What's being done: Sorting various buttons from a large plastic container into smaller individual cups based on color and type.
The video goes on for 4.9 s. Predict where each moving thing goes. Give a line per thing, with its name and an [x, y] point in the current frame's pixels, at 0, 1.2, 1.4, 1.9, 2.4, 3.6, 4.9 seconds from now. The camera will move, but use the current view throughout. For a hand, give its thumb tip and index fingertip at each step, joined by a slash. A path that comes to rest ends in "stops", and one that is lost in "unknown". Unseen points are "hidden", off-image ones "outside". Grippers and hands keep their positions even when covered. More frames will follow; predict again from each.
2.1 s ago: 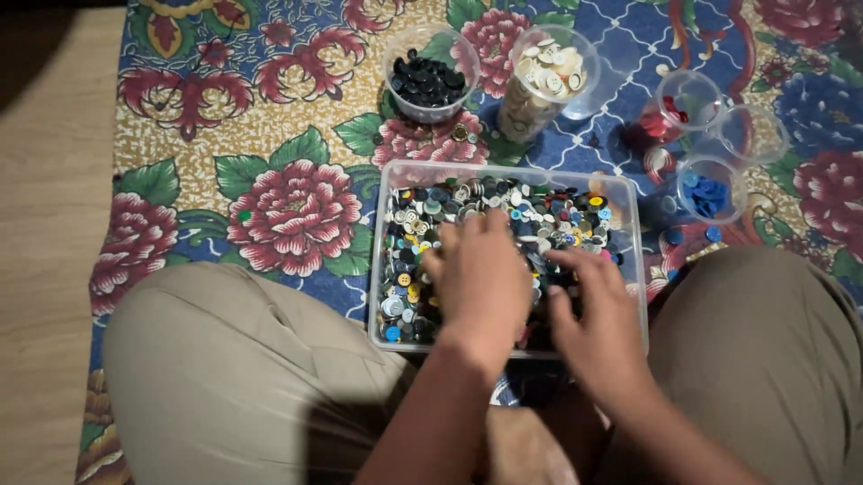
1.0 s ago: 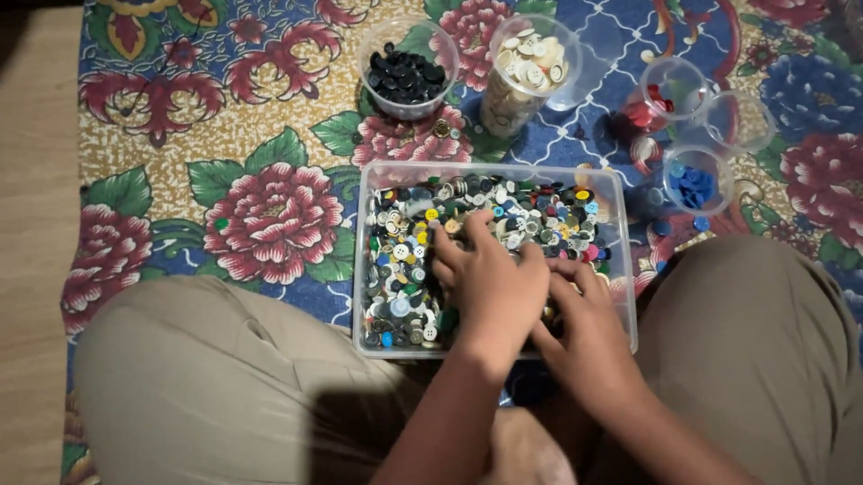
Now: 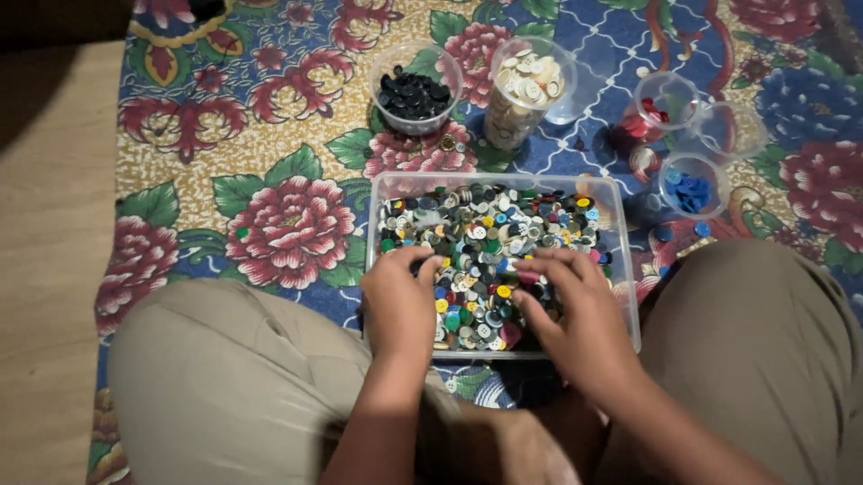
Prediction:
cream button with dark ring: hidden [418, 251] [407, 249] [401, 250] [396, 250] hidden hidden
left hand: [432, 266]/[429, 258] [440, 261]/[431, 246] [423, 246]/[424, 238] [401, 234]/[402, 225] [431, 241]/[420, 240] [393, 241]/[401, 225] [418, 238]/[431, 231]
right hand: [519, 301]/[520, 267] [537, 301]/[528, 271] [526, 287]/[520, 259] [472, 252]/[466, 241] [492, 236]/[493, 229] [551, 239]/[546, 233] [561, 219]/[546, 215]

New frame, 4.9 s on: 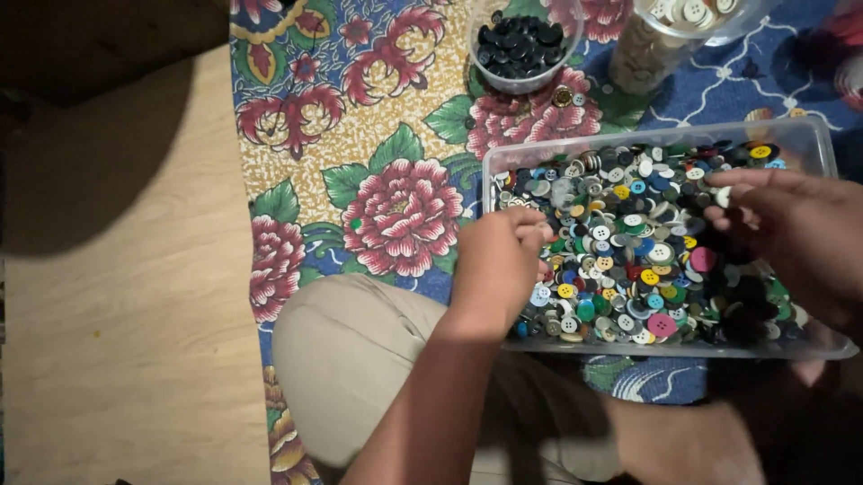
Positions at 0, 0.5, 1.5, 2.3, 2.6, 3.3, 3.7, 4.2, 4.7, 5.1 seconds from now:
cream button with dark ring: hidden hidden [629, 214] [712, 87] hidden hidden hidden hidden hidden hidden
small white button: [724, 197] [725, 198] hidden [724, 99] hidden hidden hidden hidden hidden hidden
left hand: [532, 239]/[548, 226] [522, 192]/[520, 206] [614, 231]/[629, 210] [579, 247]/[563, 193] [572, 236]/[562, 183] [553, 273]/[543, 213] [587, 306]/[582, 299] [585, 306]/[604, 312] [570, 319]/[592, 263] [580, 322]/[588, 294]
right hand: [745, 193]/[717, 186] [749, 178]/[711, 177] [659, 186]/[617, 210] [787, 48]/[742, 54] outside [639, 261]/[601, 229] [694, 319]/[624, 307] [715, 304]/[676, 299] [745, 297]/[661, 251] [667, 336]/[645, 296]

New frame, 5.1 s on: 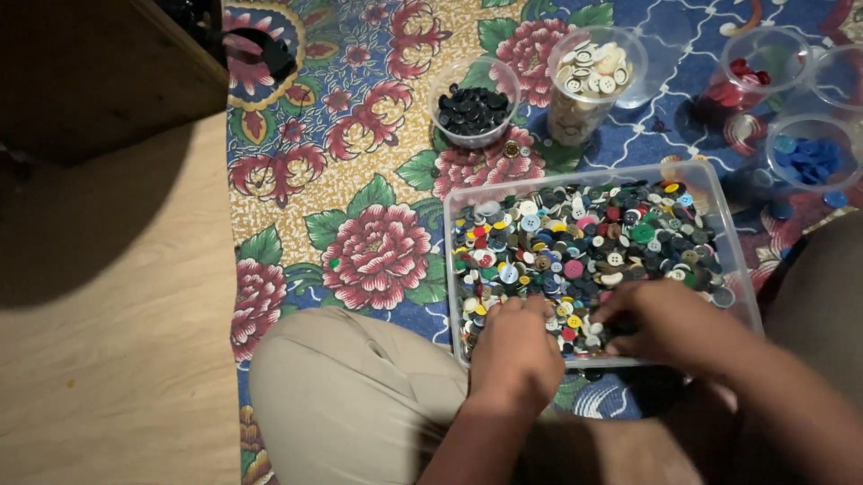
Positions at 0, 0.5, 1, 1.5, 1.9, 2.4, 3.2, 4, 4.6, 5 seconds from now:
small white button: hidden hidden hidden [646, 266] [721, 220] [698, 258] hidden hidden hidden hidden
left hand: [539, 341]/[545, 317] [546, 345]/[557, 323] [552, 328]/[556, 311] [604, 318]/[607, 308] [657, 310]/[658, 312] [645, 287]/[646, 285] [585, 323]/[589, 295] [545, 325]/[545, 321] [538, 312]/[534, 304] [531, 323]/[531, 314]
right hand: [620, 355]/[599, 321] [680, 314]/[643, 302] [601, 338]/[599, 317] [664, 273]/[654, 274] [741, 227]/[708, 207] [720, 257]/[683, 241] [652, 304]/[650, 319] [670, 329]/[646, 304] [608, 258]/[602, 218] [594, 282]/[587, 267]

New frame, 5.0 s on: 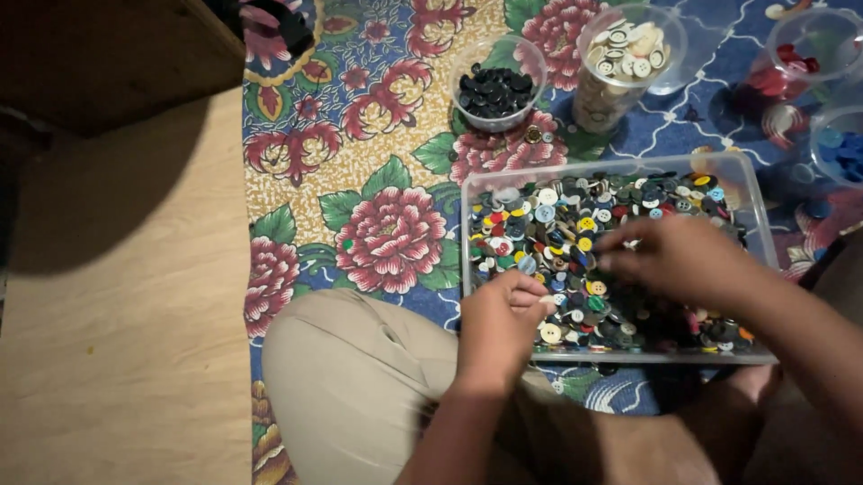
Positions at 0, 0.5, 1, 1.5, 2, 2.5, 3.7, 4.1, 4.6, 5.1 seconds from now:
few cream buttons: [547, 299] [552, 302] [602, 277] [646, 163] hidden hidden hidden hidden hidden hidden
left hand: [545, 309]/[545, 300] [554, 313]/[549, 300] [600, 284]/[594, 268] [560, 230]/[522, 200] [566, 234]/[533, 210] [567, 275]/[544, 233] [548, 283]/[529, 239] [541, 240]/[518, 201] [576, 240]/[563, 221] [559, 309]/[567, 286]
right hand: [612, 269]/[604, 254] [553, 223]/[553, 211] [613, 248]/[590, 260] [685, 125]/[650, 125] outside/[674, 8] [677, 230]/[675, 206] [641, 223]/[631, 190] [653, 241]/[643, 217] [564, 286]/[565, 231] [667, 277]/[649, 244]

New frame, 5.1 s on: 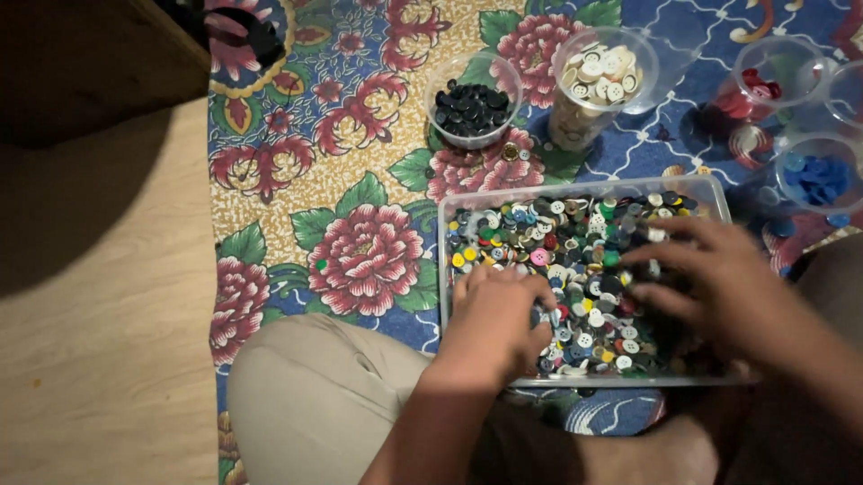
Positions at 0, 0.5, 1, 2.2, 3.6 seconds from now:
left hand: [539, 334]/[547, 310] [531, 339]/[543, 331] [553, 338]/[572, 326] [555, 345]/[563, 302] [591, 278]/[593, 276]
right hand: [645, 300]/[628, 266] [681, 320]/[629, 301] [660, 323]/[613, 311] [624, 313]/[629, 283] [641, 290]/[643, 266]

